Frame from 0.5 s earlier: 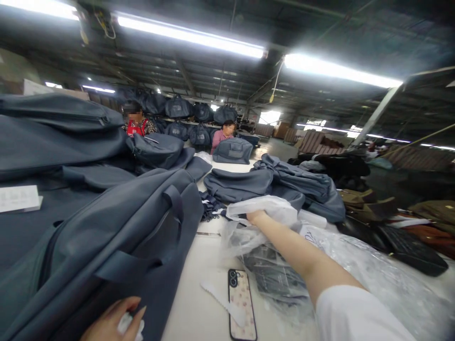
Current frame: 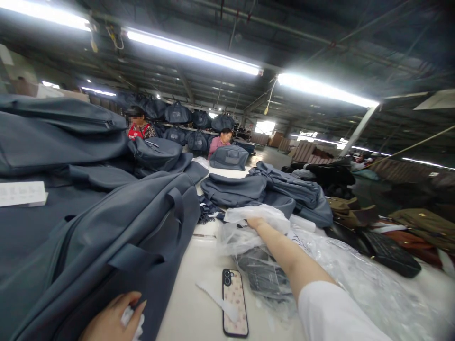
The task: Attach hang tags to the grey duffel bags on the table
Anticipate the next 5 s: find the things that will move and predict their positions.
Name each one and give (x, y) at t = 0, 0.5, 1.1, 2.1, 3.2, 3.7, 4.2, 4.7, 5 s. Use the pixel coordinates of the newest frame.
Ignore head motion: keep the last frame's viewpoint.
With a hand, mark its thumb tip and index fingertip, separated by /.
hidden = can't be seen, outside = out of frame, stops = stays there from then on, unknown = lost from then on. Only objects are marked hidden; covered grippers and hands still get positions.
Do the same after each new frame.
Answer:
bunch of black and white hang tags: hidden hidden (203, 283) (191, 277) stops
black hang tag with white labels: hidden hidden hidden (197, 286) outside outside outside outside outside
crumpled white wrapping paper: hidden (133, 328) outside outside hidden hidden outside outside outside

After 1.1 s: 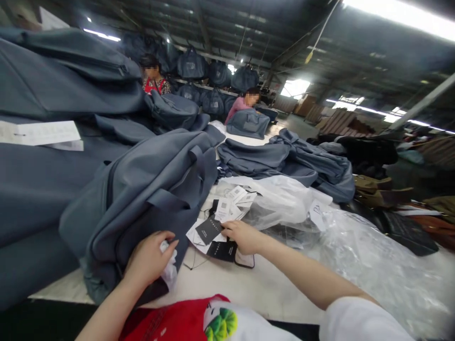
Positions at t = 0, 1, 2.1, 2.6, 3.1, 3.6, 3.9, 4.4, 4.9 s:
bunch of black and white hang tags: (222, 227) (220, 218) stops
black hang tag with white labels: hidden (221, 227) (185, 275) (191, 288) (183, 285) (180, 280) (183, 267) (192, 276) (195, 238)
crumpled white wrapping paper: (169, 263) (169, 258) hidden hidden (165, 273) (162, 269) (160, 267) (175, 270) (163, 272)
left hand: (175, 239)/(175, 238) (184, 241)/(185, 236) (187, 276)/(185, 254) (192, 283)/(188, 264) (183, 281)/(175, 269) (181, 263)/(180, 265) (181, 253)/(176, 258) (189, 261)/(192, 260) (169, 258)/(170, 235)
right hand: (237, 245)/(222, 233) (217, 193)/(213, 200) (205, 263)/(184, 248) (208, 275)/(186, 250) (205, 287)/(193, 269) (203, 242)/(200, 246) (205, 228)/(200, 235) (193, 241)/(190, 238) (199, 241)/(202, 245)

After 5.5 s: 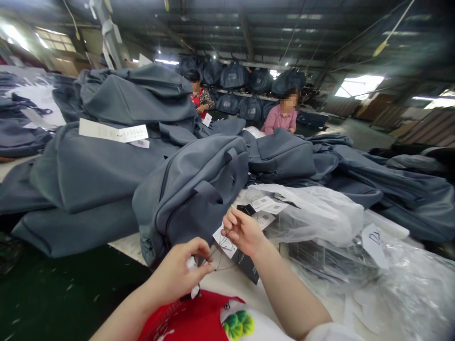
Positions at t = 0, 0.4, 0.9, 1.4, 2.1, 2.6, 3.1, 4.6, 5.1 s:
grey duffel bag: (192, 194) (192, 194) (193, 206) (201, 201) (201, 207) (200, 208) hidden (193, 210) (194, 197)
black hang tag with white labels: (196, 279) (191, 298) (166, 216) (173, 204) (186, 204) (185, 208) hidden (208, 208) (212, 205)
crumpled white wrapping paper: (192, 268) (185, 286) (144, 201) (172, 186) (172, 187) (172, 194) hidden (136, 251) (148, 189)
left hand: (210, 266)/(208, 259) (204, 255)/(203, 271) (178, 169)/(175, 181) (190, 164)/(190, 174) (195, 167)/(190, 173) (194, 166)/(190, 169) unknown
right hand: (232, 205)/(236, 223) (201, 222)/(201, 231) (199, 160)/(191, 155) (193, 166)/(194, 171) (211, 165)/(210, 171) (232, 174)/(227, 183) (190, 281)/(186, 227) (225, 211)/(229, 212) (216, 204)/(216, 198)

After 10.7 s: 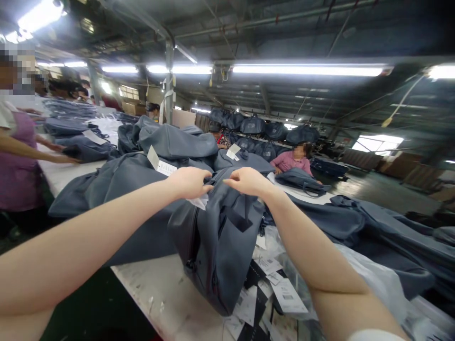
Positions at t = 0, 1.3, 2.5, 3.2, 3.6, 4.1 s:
grey duffel bag: (217, 237) (219, 235) (226, 219) stops
black hang tag with white labels: hidden hidden (263, 270) (279, 288) outside (276, 331)
crumpled white wrapping paper: (199, 200) (173, 215) (190, 304) (215, 338) outside outside
left hand: (213, 187)/(211, 178) (194, 214)/(192, 220) (189, 283)/(202, 270) (211, 306)/(228, 316) (254, 300)/(261, 299) (259, 314)/(252, 325)
right hand: (224, 182)/(233, 189) (227, 188)/(223, 186) (265, 273)/(263, 269) (285, 260)/(285, 264) (286, 280)/(283, 283) (282, 269)/(280, 276)

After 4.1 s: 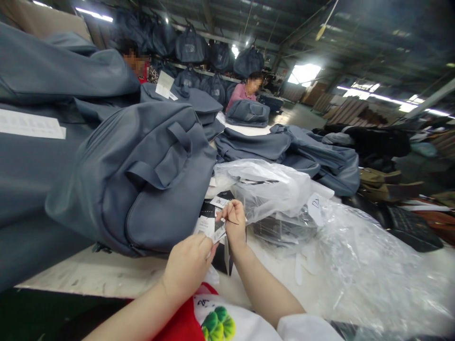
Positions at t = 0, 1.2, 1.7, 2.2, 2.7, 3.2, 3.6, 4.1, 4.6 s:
grey duffel bag: (139, 180) (139, 180) (139, 180) (139, 180) (139, 180) (139, 180) (163, 195) (160, 187) (161, 195)
black hang tag with white labels: (226, 248) (219, 238) (212, 238) (198, 262) (192, 269) (120, 308) (38, 187) (98, 172) (142, 185)
crumpled white wrapping paper: (210, 275) (200, 272) (214, 285) (182, 280) (175, 291) (111, 313) outside (63, 142) (92, 164)
left hand: (212, 244)/(207, 253) (202, 237)/(202, 242) (217, 249)/(217, 224) (198, 234)/(204, 232) (189, 242)/(198, 229) (138, 242)/(142, 255) (77, 136)/(78, 147) (128, 146)/(114, 147) unknown
right hand: (229, 201)/(228, 207) (228, 198)/(228, 201) (222, 195)/(222, 198) (218, 191)/(216, 198) (212, 198)/(218, 213) (178, 210)/(157, 214) (147, 154)/(143, 149) (131, 131)/(127, 142) (147, 150)/(155, 160)

